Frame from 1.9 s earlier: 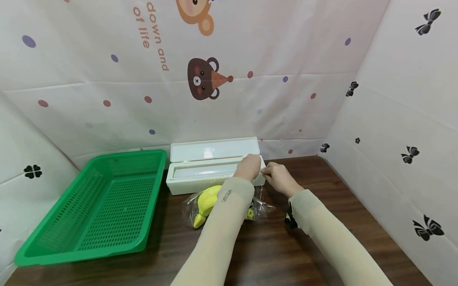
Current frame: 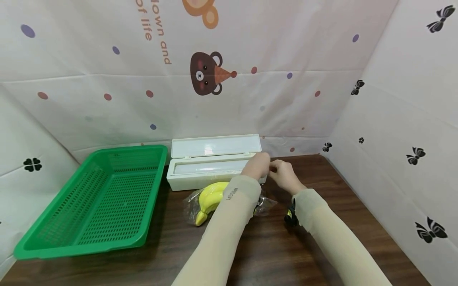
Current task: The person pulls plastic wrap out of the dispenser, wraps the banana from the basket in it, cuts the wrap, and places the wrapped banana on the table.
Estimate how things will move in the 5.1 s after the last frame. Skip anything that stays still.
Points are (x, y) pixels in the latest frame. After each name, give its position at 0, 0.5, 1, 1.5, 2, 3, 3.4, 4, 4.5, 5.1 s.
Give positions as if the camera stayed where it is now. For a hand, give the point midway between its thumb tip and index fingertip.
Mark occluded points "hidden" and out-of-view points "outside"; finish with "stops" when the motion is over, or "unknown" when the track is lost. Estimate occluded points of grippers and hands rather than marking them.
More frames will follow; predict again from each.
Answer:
clear plastic wrap sheet: (261, 199) (263, 198) (260, 196) (256, 195) (249, 191) (233, 190) (230, 190) stops
left hand: (268, 169) (271, 171) (267, 171) (265, 171) (256, 166) (218, 170) (208, 166) (201, 175) (199, 174) (194, 180)

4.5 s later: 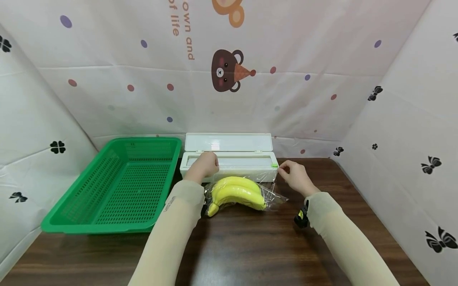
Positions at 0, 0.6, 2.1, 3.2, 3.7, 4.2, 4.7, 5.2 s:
left hand: (214, 168) (208, 173) (208, 172) (199, 184) (197, 189) (212, 181) (230, 191) (228, 193)
right hand: (281, 170) (275, 175) (275, 175) (278, 186) (276, 186) (273, 179) (256, 190) (254, 193)

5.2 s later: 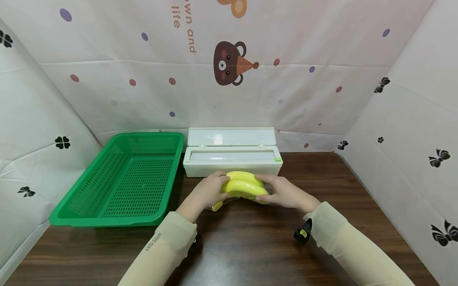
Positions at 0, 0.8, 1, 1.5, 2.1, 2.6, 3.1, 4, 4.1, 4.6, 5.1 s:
yellow banana bunch: (242, 185) (242, 188) (242, 189) (243, 195) (243, 192) stops
clear plastic wrap sheet: (243, 186) (243, 189) (244, 190) (244, 195) (247, 194) stops
left hand: (231, 187) (230, 187) (230, 186) (231, 187) (231, 176) (226, 164) (223, 170) (219, 174) (220, 171) stops
right hand: (257, 188) (256, 187) (256, 188) (256, 186) (257, 181) (259, 181) (260, 180) (261, 180) (261, 180) (262, 184) (263, 187)

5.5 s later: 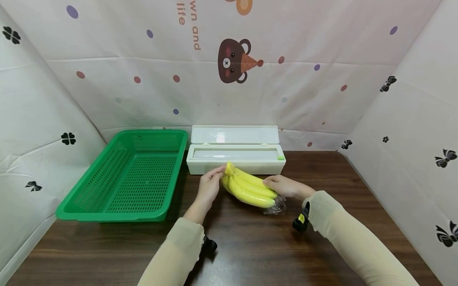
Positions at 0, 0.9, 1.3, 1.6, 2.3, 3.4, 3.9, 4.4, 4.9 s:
left hand: (224, 169) (225, 173) (230, 174) (233, 173) (226, 171) (254, 215) (253, 216) stops
right hand: (265, 185) (265, 186) (264, 187) (264, 186) (263, 184) (262, 193) (261, 194) (260, 196) (263, 205)

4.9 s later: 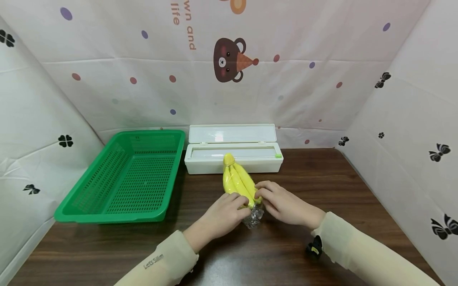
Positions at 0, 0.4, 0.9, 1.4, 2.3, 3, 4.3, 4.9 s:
right hand: (261, 203) (257, 212) (254, 214) (255, 214) (255, 214) (251, 220) (248, 218) (247, 216)

